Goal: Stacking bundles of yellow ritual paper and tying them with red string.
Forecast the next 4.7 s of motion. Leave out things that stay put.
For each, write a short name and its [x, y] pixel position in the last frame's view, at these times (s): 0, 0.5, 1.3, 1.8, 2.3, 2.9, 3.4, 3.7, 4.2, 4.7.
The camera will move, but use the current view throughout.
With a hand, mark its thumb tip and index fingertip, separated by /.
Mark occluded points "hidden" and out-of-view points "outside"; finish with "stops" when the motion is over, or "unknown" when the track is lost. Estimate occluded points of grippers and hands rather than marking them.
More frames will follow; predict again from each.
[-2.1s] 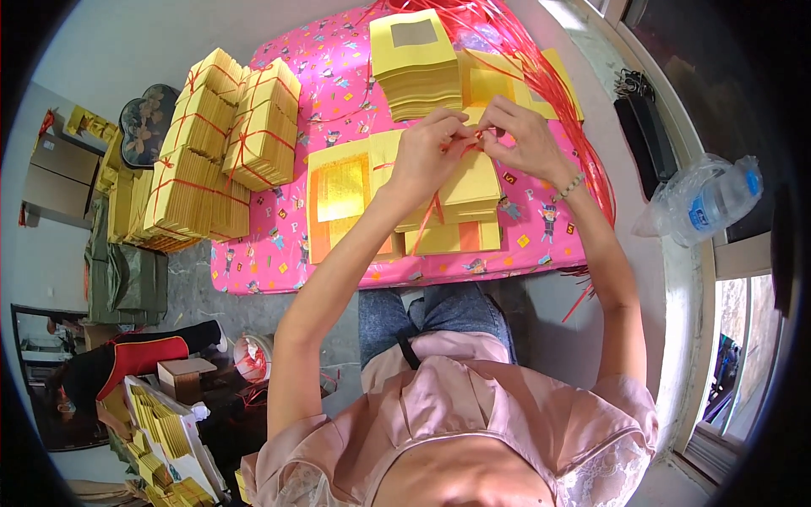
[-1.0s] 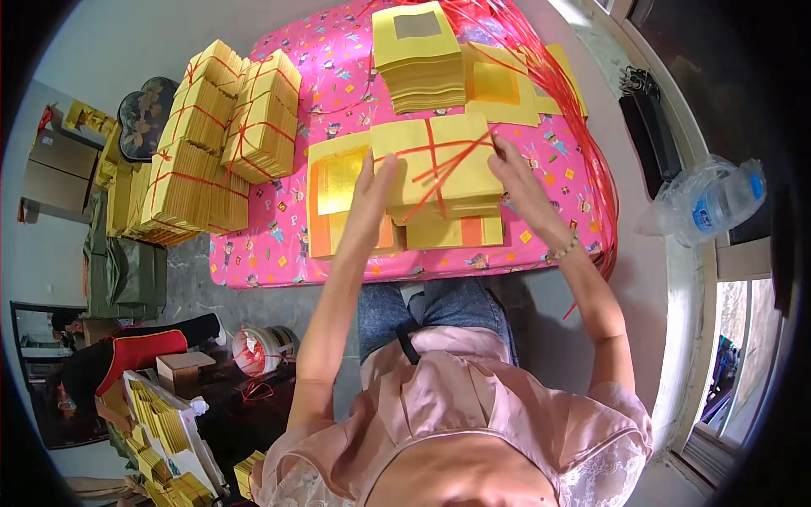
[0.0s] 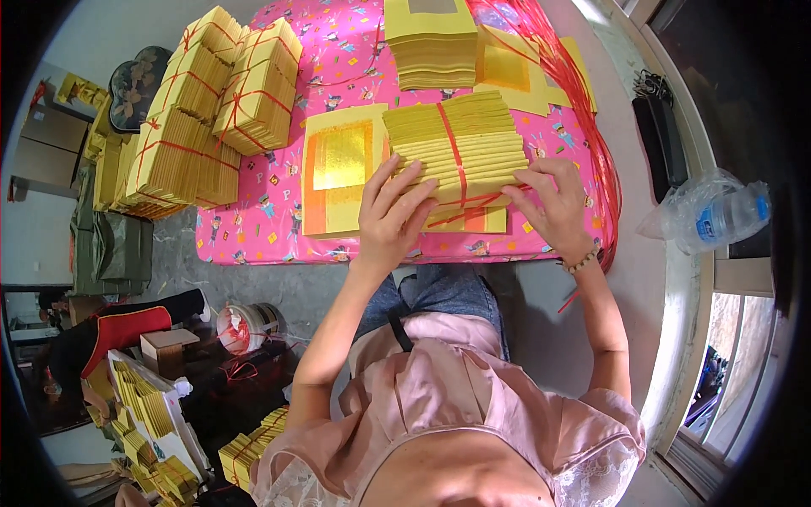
left hand: [429, 202]/[431, 182] [428, 199]/[426, 188] [433, 194]/[429, 189] [435, 203]/[408, 173] [424, 157]/[388, 141] [425, 149]/[387, 133] [423, 142]/[383, 129] [408, 144]/[382, 137] [433, 182]/[395, 158] [402, 160]/[395, 144]
right hand: [511, 191]/[523, 173] [506, 192]/[520, 178] [506, 188]/[514, 178] [511, 185]/[529, 148] [511, 153]/[509, 124] [510, 147]/[507, 130] [517, 136]/[496, 128] [527, 138]/[502, 130] [491, 199]/[505, 163] [524, 146]/[510, 126]

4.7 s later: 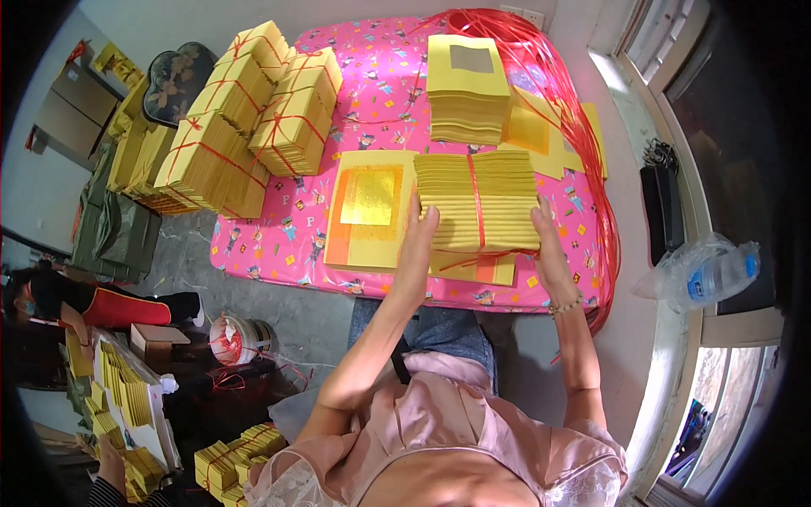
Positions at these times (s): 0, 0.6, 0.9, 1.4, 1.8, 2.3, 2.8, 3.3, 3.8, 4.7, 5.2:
yellow paper bundle tied with red string: [476, 203] [376, 185] [319, 199] [335, 200] [337, 199] [337, 201] [336, 201] [333, 200] [328, 200] [283, 43] [290, 51]
left hand: [428, 209]/[420, 192] [303, 257]/[299, 190] [284, 237]/[268, 200] [355, 250]/[287, 227] [313, 220]/[288, 212] [307, 223]/[287, 212] [304, 224]/[278, 208] [305, 226]/[275, 213] [344, 245]/[283, 203] [254, 51]/[284, 69] [266, 47]/[286, 73]
right hand: [537, 208]/[525, 187] [421, 213]/[445, 147] [368, 239]/[383, 153] [383, 210]/[396, 165] [375, 168]/[384, 149] [380, 166]/[385, 160] [379, 164]/[382, 159] [387, 171]/[383, 160] [380, 210]/[379, 166] [530, 242]/[526, 225] [545, 266]/[544, 252]

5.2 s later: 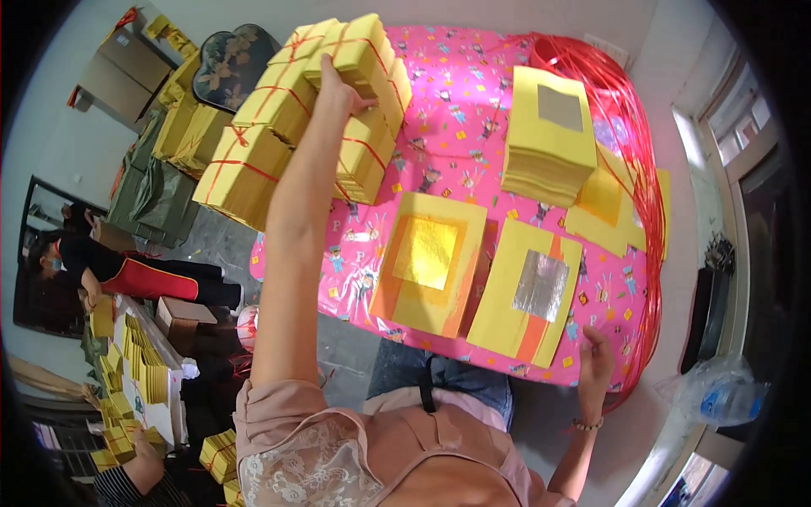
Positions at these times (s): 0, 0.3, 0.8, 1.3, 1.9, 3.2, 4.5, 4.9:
yellow paper bundle tied with red string: [354, 58] [361, 73] [347, 65] stops
yellow paper sheets with silver foil: [526, 293] [526, 293] [526, 293] [526, 296] [525, 298] [538, 254] stops
left hand: [327, 51]/[348, 80] [322, 54]/[342, 69] [485, 320]/[497, 297] [503, 350]/[511, 337] [503, 351]/[509, 337] [537, 318]/[556, 278] unknown
right hand: [583, 346]/[587, 331] [571, 347]/[572, 331] [536, 362]/[544, 342] [539, 355]/[544, 347] [542, 346]/[546, 341] [567, 248]/[569, 250] [538, 229]/[540, 219] [551, 272]/[554, 251]

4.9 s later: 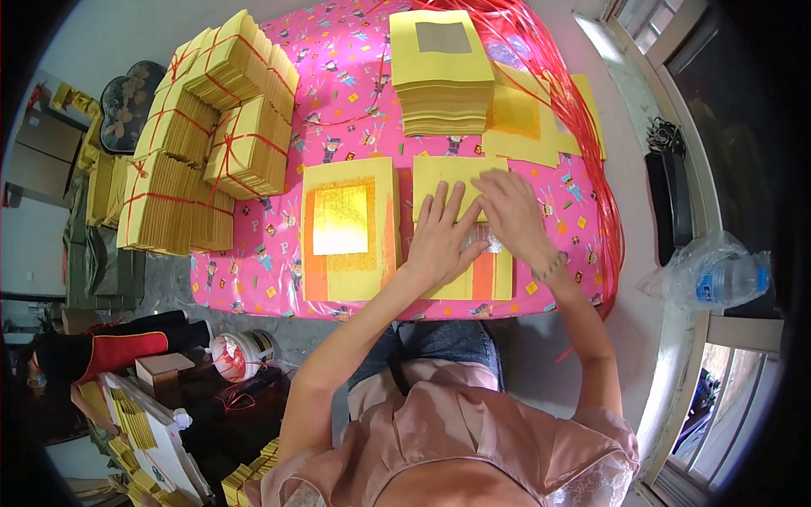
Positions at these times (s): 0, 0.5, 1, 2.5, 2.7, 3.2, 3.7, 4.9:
yellow paper sheets with silver foil: [460, 188] [463, 188] [462, 188] [544, 209] [556, 227] [558, 236] stops
yellow paper sheets with silver foil: [479, 269] [479, 269] [479, 269] [479, 269] [479, 269] [474, 263] [475, 261] [473, 253]
left hand: [483, 244]/[479, 199] [483, 242]/[479, 196] [472, 245]/[462, 193] [483, 267]/[495, 230] [469, 295]/[478, 253] [462, 297]/[472, 266] [463, 298]/[468, 272] [466, 285]/[470, 268]
right hand: [484, 201]/[480, 179] [488, 247]/[486, 208] unknown

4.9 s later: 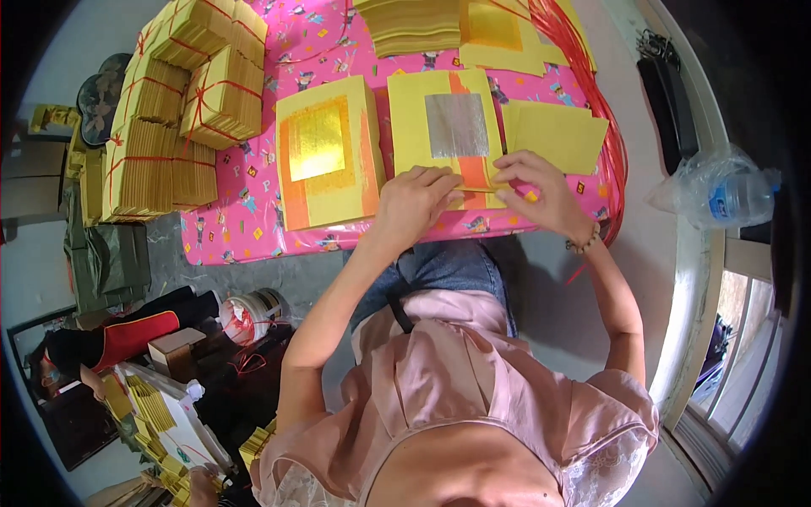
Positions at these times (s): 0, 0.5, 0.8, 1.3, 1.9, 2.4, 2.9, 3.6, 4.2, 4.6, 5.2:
yellow paper sheets with silver foil: [444, 133] [438, 97] [438, 94] [436, 94] [434, 96] [435, 99] [433, 97] [437, 101] [436, 93] [450, 50] [638, 142]
left hand: [457, 198]/[459, 180] [463, 165]/[464, 123] [476, 159]/[468, 106] [478, 155]/[466, 104] [478, 157]/[467, 111] [477, 159]/[472, 116] [475, 158]/[469, 117] [471, 159]/[444, 111] [429, 125]/[432, 104] [424, 86]/[437, 54] [516, 290]/[533, 261]
right hand: [502, 193]/[500, 179] [483, 95]/[479, 77] [470, 77]/[469, 64] [437, 80]/[435, 74] [441, 82]/[437, 74] [441, 85]/[437, 76] [488, 138]/[485, 129] [493, 150]/[491, 147] [478, 122]/[487, 115] [493, 47]/[497, 49] [665, 167]/[650, 130]

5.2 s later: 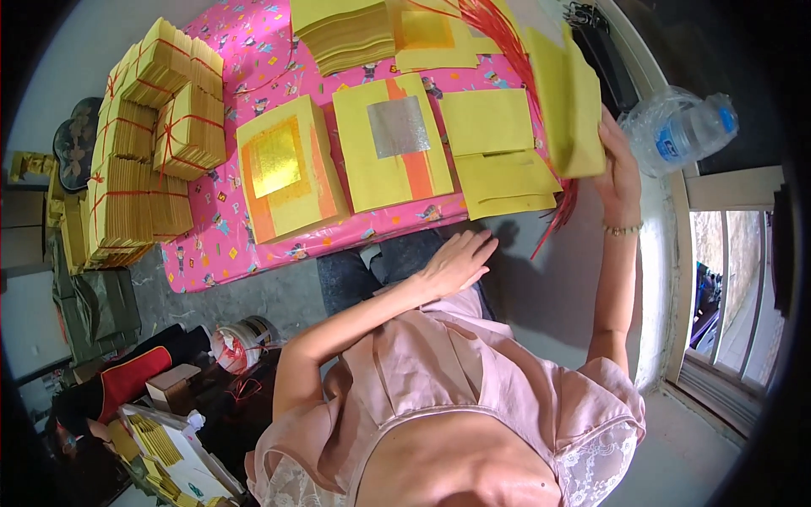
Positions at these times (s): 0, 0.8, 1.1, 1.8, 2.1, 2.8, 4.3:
yellow paper sheets with silver foil: [497, 152] [450, 116] [449, 124] [480, 129] stops
yellow paper sheets with silver foil: [566, 104] [503, 121] [491, 122] [484, 123] [481, 125] [486, 117] [486, 117]
left hand: [484, 273]/[495, 241] [485, 176]/[484, 142] [489, 188]/[485, 150] [494, 195]/[485, 147] [494, 194]/[482, 148] [425, 198]/[423, 162] [409, 197]/[410, 185]
right hand: [601, 123]/[583, 93] [538, 123]/[532, 106] [521, 121]/[523, 104] [515, 124]/[525, 103] [514, 129]/[518, 104] [494, 138]/[491, 116] [446, 178]/[451, 178]

